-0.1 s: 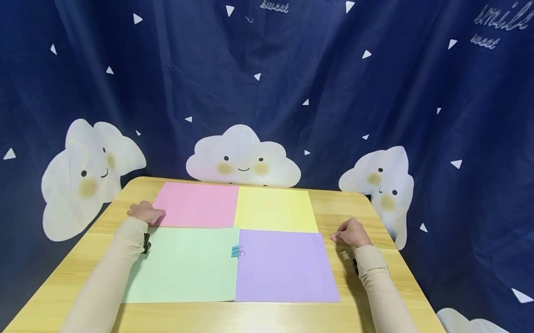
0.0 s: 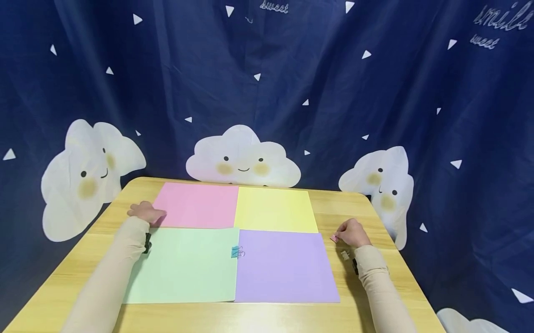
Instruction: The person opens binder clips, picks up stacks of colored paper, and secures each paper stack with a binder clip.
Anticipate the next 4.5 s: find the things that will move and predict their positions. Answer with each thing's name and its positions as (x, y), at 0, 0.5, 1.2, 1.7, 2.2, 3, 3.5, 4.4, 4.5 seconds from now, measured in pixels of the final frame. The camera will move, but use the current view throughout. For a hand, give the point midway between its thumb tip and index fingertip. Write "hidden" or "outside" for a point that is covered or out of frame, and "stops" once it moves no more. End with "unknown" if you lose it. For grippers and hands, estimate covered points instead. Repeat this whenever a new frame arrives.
pink binder clip: (335, 239) (334, 239) (333, 239) (333, 238) (333, 240) (331, 235) (327, 232) stops
right hand: (336, 237) (336, 237) (335, 238) (335, 238) (335, 239) (333, 232) (328, 230) stops

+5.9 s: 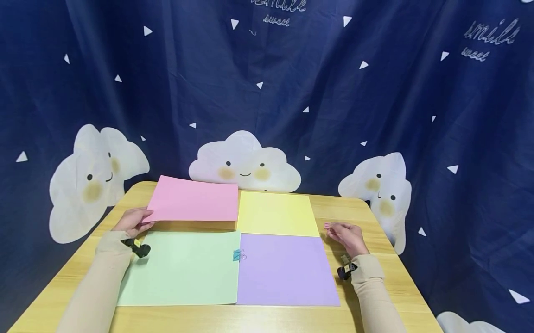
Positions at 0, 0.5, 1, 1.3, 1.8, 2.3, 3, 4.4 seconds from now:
pink paper stack: (194, 200) (196, 198) (200, 198) (202, 197) (209, 198) (214, 197) (221, 199) (231, 206)
pink binder clip: (328, 226) (326, 223) (324, 221) (323, 221) (320, 219) (316, 217) (311, 215) (302, 213)
left hand: (149, 211) (151, 210) (154, 210) (156, 209) (165, 207) (169, 206) (176, 208) (183, 213)
right hand: (330, 225) (328, 222) (326, 219) (325, 219) (322, 218) (318, 216) (314, 213) (310, 215)

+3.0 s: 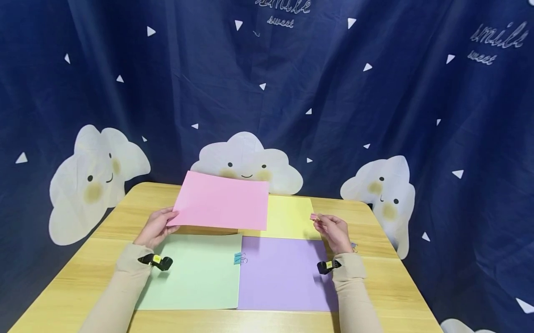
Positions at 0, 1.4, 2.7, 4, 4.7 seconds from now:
pink paper stack: (223, 201) (232, 208) (243, 212) stops
pink binder clip: (314, 217) (304, 216) (298, 215) (295, 214) (293, 214)
left hand: (177, 210) (184, 215) (197, 217) stops
right hand: (316, 216) (313, 218) (308, 219) (305, 218) (303, 218)

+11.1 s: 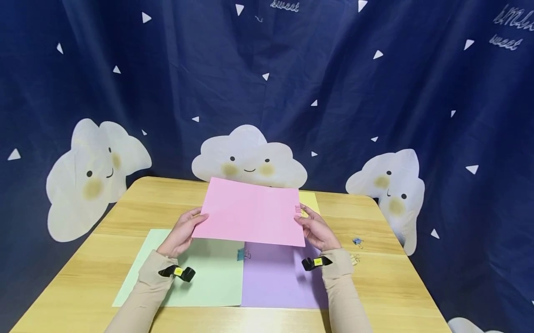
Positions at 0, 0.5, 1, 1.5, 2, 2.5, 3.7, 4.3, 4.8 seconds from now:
pink paper stack: (251, 212) (252, 212) (247, 208) (241, 204) (235, 198) (226, 197) (212, 199) (210, 203) (206, 207)
pink binder clip: (298, 209) (298, 209) (294, 204) (288, 198) (281, 193) (273, 191) (256, 194) (254, 199) (249, 204)
left hand: (207, 213) (207, 213) (202, 210) (197, 205) (189, 201) (180, 199) (166, 200) (166, 203) (162, 206)
right hand: (294, 211) (294, 211) (290, 206) (284, 200) (277, 195) (268, 192) (252, 198) (250, 203) (246, 206)

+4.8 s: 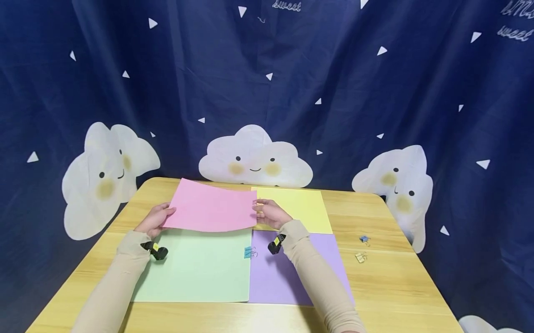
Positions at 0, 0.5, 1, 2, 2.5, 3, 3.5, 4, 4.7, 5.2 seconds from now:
left hand: (171, 206) (171, 210) (167, 207) (169, 200) (169, 199) (169, 199) (168, 197) (178, 192) (215, 191) (250, 216)
right hand: (252, 205) (253, 207) (252, 205) (250, 202) (248, 202) (250, 201) (254, 199) (269, 198) (305, 188) (329, 188)

